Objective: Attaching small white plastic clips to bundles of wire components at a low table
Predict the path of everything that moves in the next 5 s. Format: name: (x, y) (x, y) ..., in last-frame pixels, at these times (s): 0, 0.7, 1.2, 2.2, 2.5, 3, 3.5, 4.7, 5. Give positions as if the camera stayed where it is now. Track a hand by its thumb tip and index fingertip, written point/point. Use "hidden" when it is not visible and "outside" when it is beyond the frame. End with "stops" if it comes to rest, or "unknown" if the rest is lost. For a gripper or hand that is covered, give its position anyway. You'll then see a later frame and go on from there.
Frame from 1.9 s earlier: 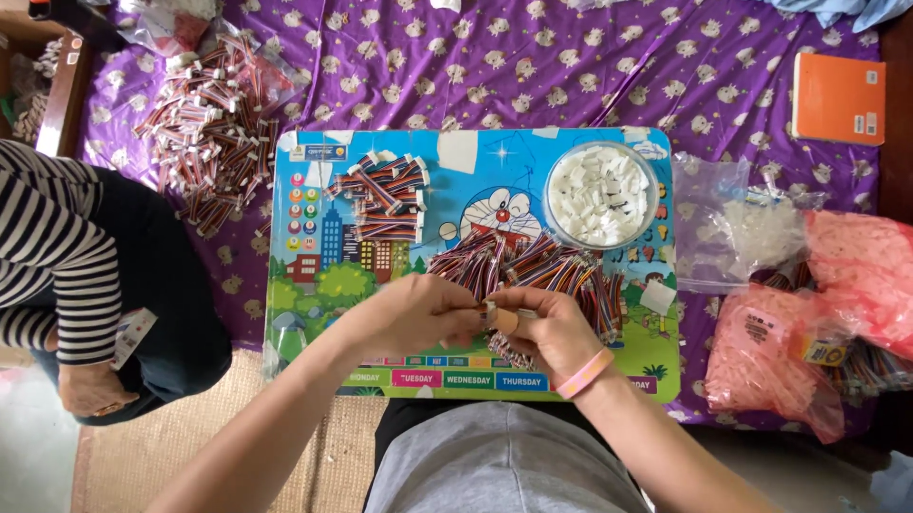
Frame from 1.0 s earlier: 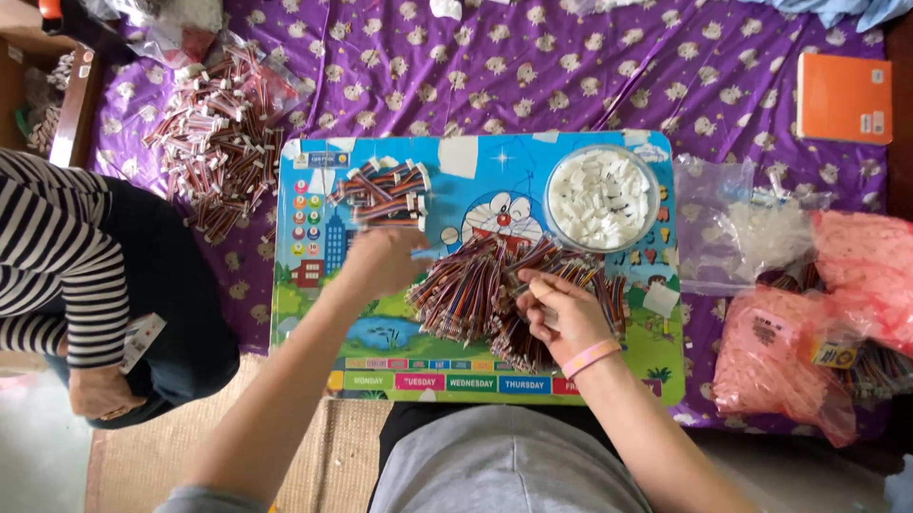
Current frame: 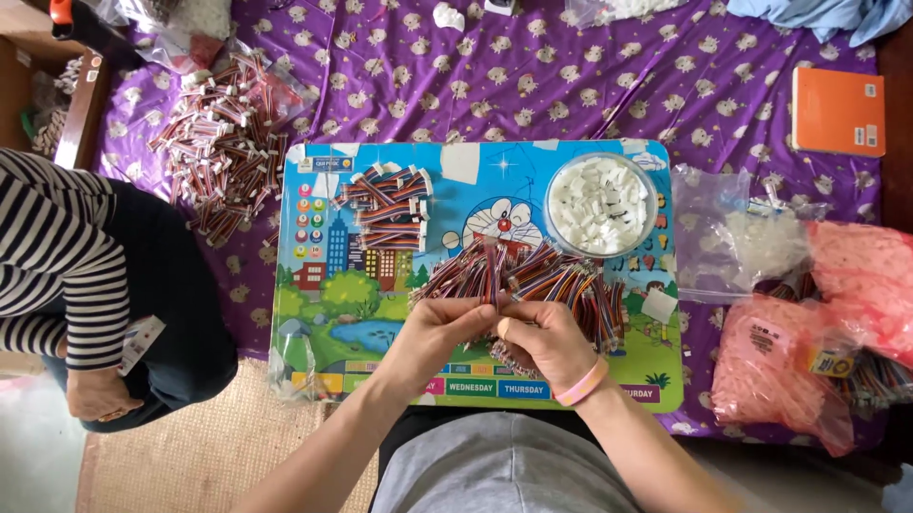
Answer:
multicolored wire bundle: (492, 282) (480, 302) (487, 336) (478, 297) (474, 324) (472, 326) (472, 326) (459, 323) (461, 346)
small white plastic clip: hidden hidden hidden (527, 296) (518, 301) (503, 314) (502, 316) (498, 306) (501, 321)
left hand: (503, 305)/(510, 323) (472, 261)/(487, 260) (526, 302)/(521, 329) (476, 289)/(488, 298) (499, 314)/(507, 322) (495, 315)/(500, 324) (499, 320)/(503, 328) (476, 313)/(485, 322) (492, 330)/(496, 346)
right hand: (493, 329)/(484, 328) (482, 335)/(487, 345) (492, 285)/(485, 294) (532, 285)/(497, 269) (520, 270)/(503, 286) (508, 300)/(496, 297) (503, 315)/(491, 308) (510, 308)/(489, 284) (506, 319)/(498, 308)

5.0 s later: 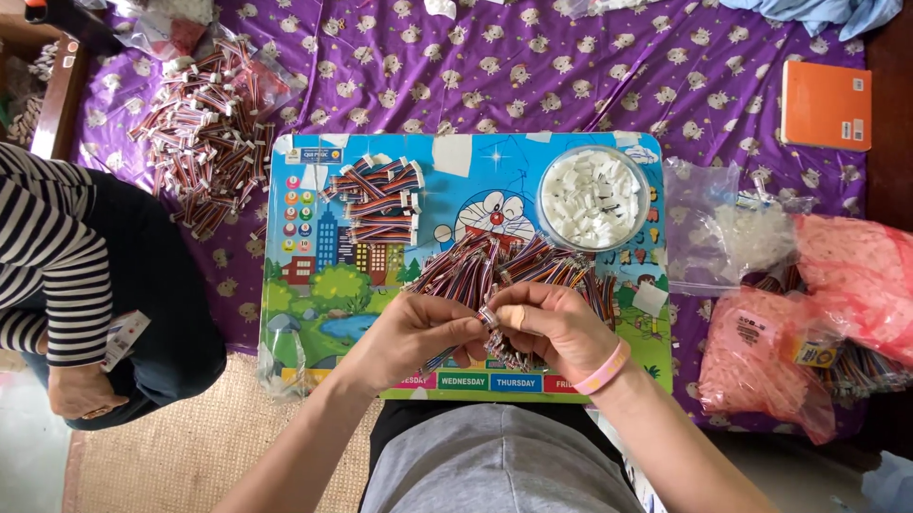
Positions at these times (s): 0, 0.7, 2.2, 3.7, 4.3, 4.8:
multicolored wire bundle: (454, 342) (446, 345) (455, 327) (466, 313) (462, 310) (459, 315)
left hand: (484, 326)/(488, 342) (479, 339)/(479, 350) (473, 324)/(478, 338) (475, 298)/(475, 314) (471, 313)/(475, 332) (468, 321)/(467, 343)
right hand: (498, 314)/(490, 303) (499, 332)/(487, 320) (482, 331)/(481, 320) (496, 316)/(488, 305) (481, 312)/(475, 299) (477, 322)/(474, 309)

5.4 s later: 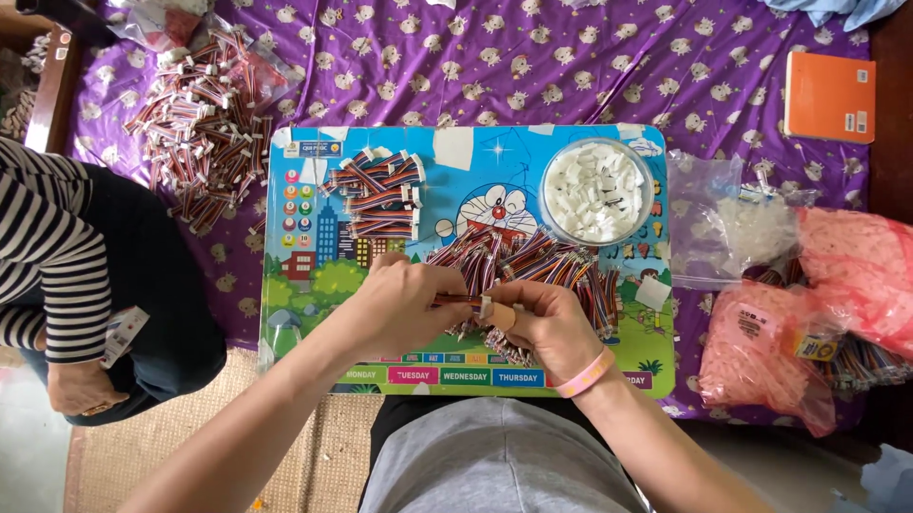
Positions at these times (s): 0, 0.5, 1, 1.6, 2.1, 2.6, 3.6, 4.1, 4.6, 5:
multicolored wire bundle: (454, 301) (449, 294) (389, 226) stops
multicolored wire bundle: hidden hidden hidden (435, 305) (466, 287) (474, 335) (451, 317) (460, 343) (433, 343) (435, 338)
small white plastic clip: hidden hidden hidden hidden hidden hidden (495, 295) (480, 310) (487, 320) (489, 320)
left hand: (468, 306)/(465, 309) (463, 304)/(458, 307) (429, 273)/(409, 280) (439, 313)/(432, 317) (471, 299)/(477, 321) (507, 310)/(512, 335) (471, 297)/(483, 306) (485, 342)/(491, 351) (463, 333)/(471, 343) (469, 332)/(476, 342)
right hand: (484, 308)/(481, 296) (484, 304)/(473, 290) (518, 262)/(503, 267) (445, 302)/(439, 317) (459, 327)/(464, 352) (485, 285)/(474, 296) (507, 294)/(485, 272) (485, 291)/(484, 295) (498, 324)/(483, 312) (501, 322)/(485, 307)

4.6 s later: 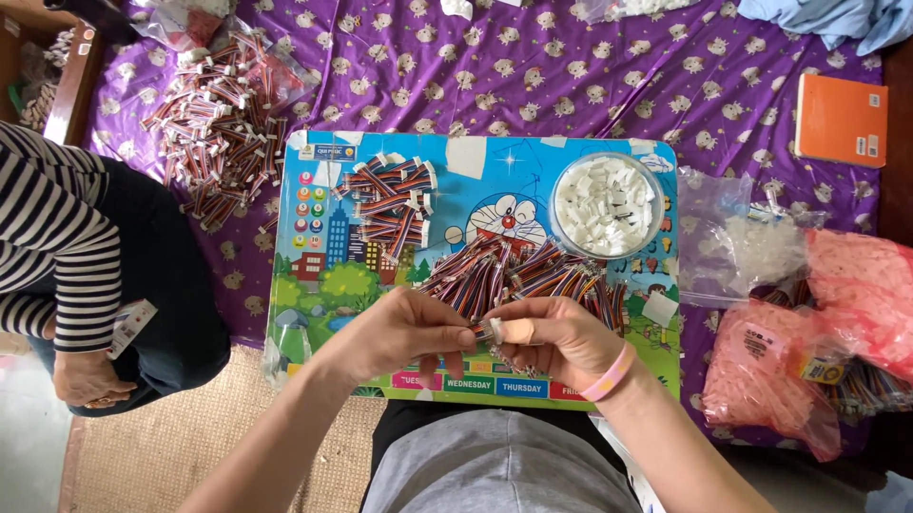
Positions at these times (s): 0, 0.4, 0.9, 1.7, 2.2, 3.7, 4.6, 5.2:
multicolored wire bundle: (442, 349) (444, 345) (446, 343) (446, 343) (451, 344) (459, 336) (408, 225) hidden
left hand: (472, 341)/(480, 352) (478, 341)/(485, 351) (478, 340)/(481, 350) (479, 345)/(482, 354) (483, 350)/(488, 355) (476, 338)/(481, 356) (430, 242)/(438, 241) (445, 305)/(444, 324)
right hand: (506, 333)/(491, 320) (510, 331)/(494, 316) (506, 333)/(490, 312) (509, 336)/(493, 318) (509, 337)/(495, 317) (486, 339)/(481, 325) (511, 278)/(505, 269) (460, 328)/(447, 337)

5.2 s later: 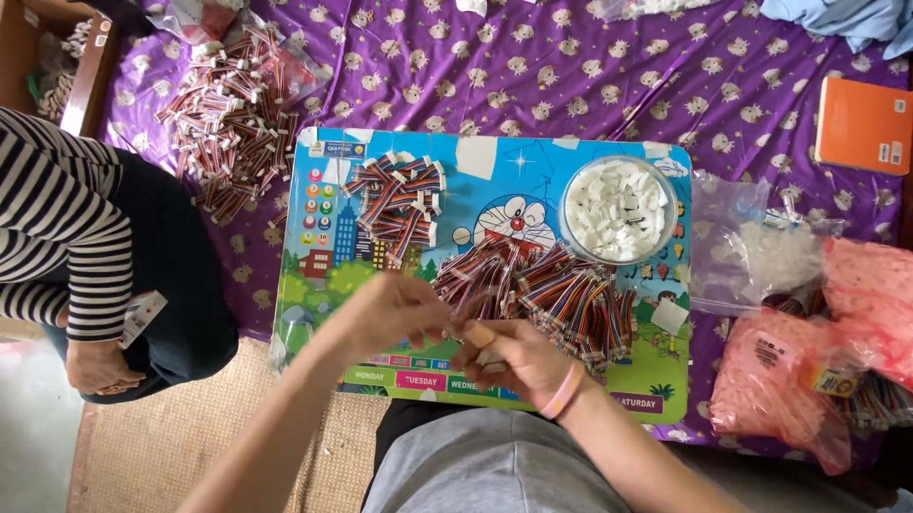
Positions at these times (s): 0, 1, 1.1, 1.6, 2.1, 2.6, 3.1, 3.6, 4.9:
multicolored wire bundle: (451, 329) (475, 325) (469, 325) (481, 364) (458, 328) (465, 346) (460, 356) (451, 350) (454, 350)
small white plastic clip: hidden hidden hidden hidden (517, 312) (501, 347) (504, 339) (506, 336) (500, 340)
left hand: (449, 309)/(448, 328) (474, 289)/(491, 292) (473, 291)/(492, 295) (511, 322)/(512, 342) (484, 308)/(494, 313) (494, 337)/(498, 352) (497, 352)/(502, 364) (489, 349)/(487, 362) (484, 350)/(487, 353)
right hand: (464, 333)/(451, 341) (488, 359)/(477, 366) (505, 345)/(489, 347) (498, 310)/(483, 311) (521, 318)/(492, 285) (508, 347)/(498, 332) (515, 341)/(500, 327) (518, 341)/(501, 323) (504, 343)/(497, 327)

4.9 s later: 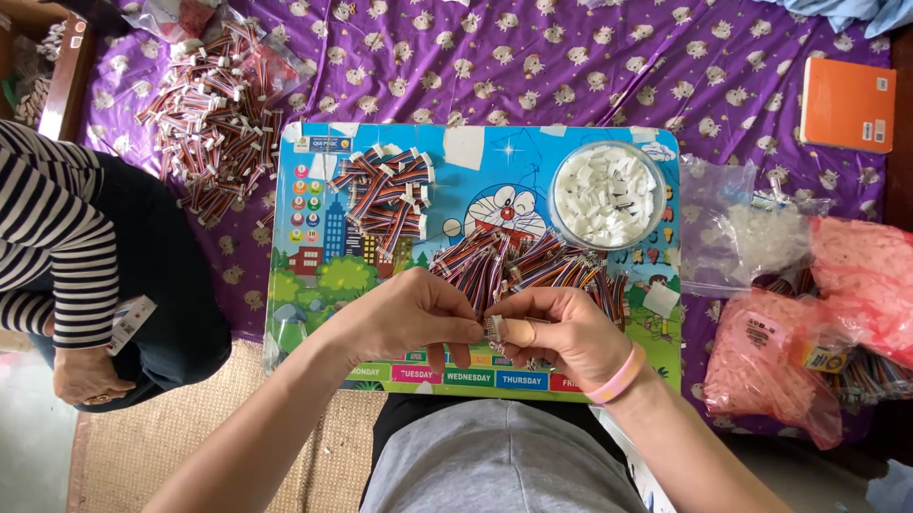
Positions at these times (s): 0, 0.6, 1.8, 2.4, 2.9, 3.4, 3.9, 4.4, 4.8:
multicolored wire bundle: (449, 339) (460, 323) (450, 291) hidden hidden hidden hidden hidden hidden
multicolored wire bundle: hidden hidden hidden hidden (471, 279) (487, 343) (476, 308) (453, 317) (465, 343)
small white plastic clip: (495, 328) (491, 323) (483, 293) hidden hidden hidden hidden hidden hidden
left hand: (479, 337)/(482, 341) (479, 322)/(484, 335) (467, 291)/(463, 317) (445, 262)/(436, 268) (479, 302)/(483, 318) (518, 329)/(518, 351) (506, 302)/(512, 312) (472, 294)/(483, 304) (491, 339)/(495, 350)
right hand: (499, 330)/(492, 315) (486, 326)/(485, 312) (493, 302)/(488, 287) (496, 294)/(484, 291) (475, 333)/(470, 335) (505, 285)/(500, 298) (496, 284)/(487, 291) (522, 297)/(487, 265) (501, 315)/(487, 291)

